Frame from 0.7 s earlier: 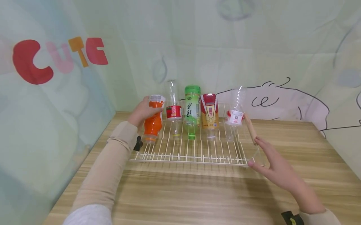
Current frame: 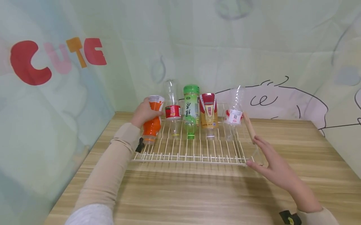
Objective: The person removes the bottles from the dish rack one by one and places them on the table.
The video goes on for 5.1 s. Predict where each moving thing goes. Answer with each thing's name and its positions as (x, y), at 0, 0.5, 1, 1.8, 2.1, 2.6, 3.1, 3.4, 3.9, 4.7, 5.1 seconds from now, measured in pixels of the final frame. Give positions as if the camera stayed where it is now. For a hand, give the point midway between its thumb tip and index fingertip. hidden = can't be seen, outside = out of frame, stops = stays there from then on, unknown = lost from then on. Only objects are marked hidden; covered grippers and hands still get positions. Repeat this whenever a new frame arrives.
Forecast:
orange-labelled plastic bottle: (153, 118) (153, 118) (153, 115) (155, 104) (160, 104) (169, 106) (180, 112) (187, 116) (200, 122) (207, 127) (208, 128)
left hand: (150, 105) (150, 105) (148, 100) (150, 89) (157, 90) (169, 98) (181, 107) (187, 113) (200, 123) (205, 128) (206, 130)

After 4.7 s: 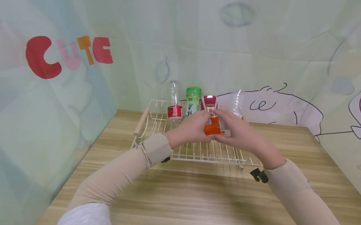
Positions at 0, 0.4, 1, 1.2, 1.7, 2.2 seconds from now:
orange-labelled plastic bottle: (208, 127) (209, 129) (212, 133) (213, 133) (217, 126) (231, 119)
left hand: (206, 128) (207, 130) (210, 133) (211, 134) (208, 125) (202, 112)
right hand: (205, 124) (207, 130) (210, 132) (210, 132) (217, 129) (237, 122)

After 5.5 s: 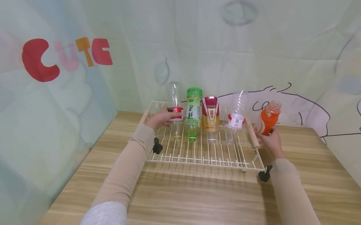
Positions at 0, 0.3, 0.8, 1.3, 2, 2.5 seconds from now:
clear cola bottle with red label: (176, 112) (176, 113) (176, 112) (174, 107) (177, 105) (191, 113)
left hand: (171, 111) (172, 112) (171, 113) (171, 108) (172, 106) (183, 114)
right hand: (254, 128) (253, 129) (254, 129) (266, 126) (285, 109) (276, 103)

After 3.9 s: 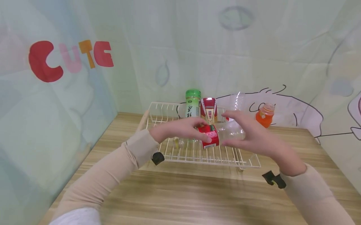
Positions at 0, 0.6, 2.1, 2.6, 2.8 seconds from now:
clear cola bottle with red label: (212, 135) (214, 141) (225, 145) (246, 134) (259, 125)
left hand: (203, 133) (207, 139) (211, 137) (202, 118) (197, 111)
right hand: (215, 129) (211, 139) (217, 145) (238, 135) (251, 125)

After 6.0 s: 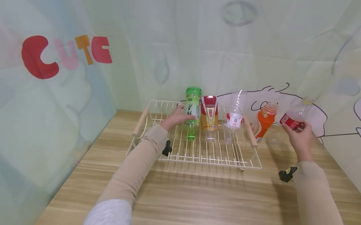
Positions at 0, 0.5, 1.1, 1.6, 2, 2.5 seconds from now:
green tea bottle: (193, 112) (193, 113) (193, 112) (192, 112) (192, 107) (194, 100)
left hand: (183, 111) (185, 112) (185, 114) (186, 114) (186, 109) (186, 103)
right hand: (284, 122) (283, 122) (289, 122) (297, 116) (305, 109) (301, 101)

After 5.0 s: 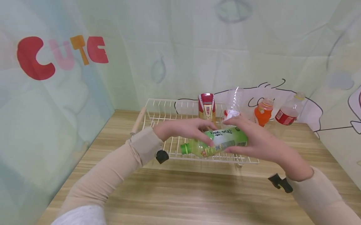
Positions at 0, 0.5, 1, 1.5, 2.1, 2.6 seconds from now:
green tea bottle: (218, 140) (219, 144) (219, 145) (220, 146) (225, 144) (243, 127)
left hand: (209, 139) (211, 140) (211, 141) (213, 140) (215, 131) (205, 110)
right hand: (216, 138) (214, 143) (214, 146) (215, 146) (221, 143) (239, 131)

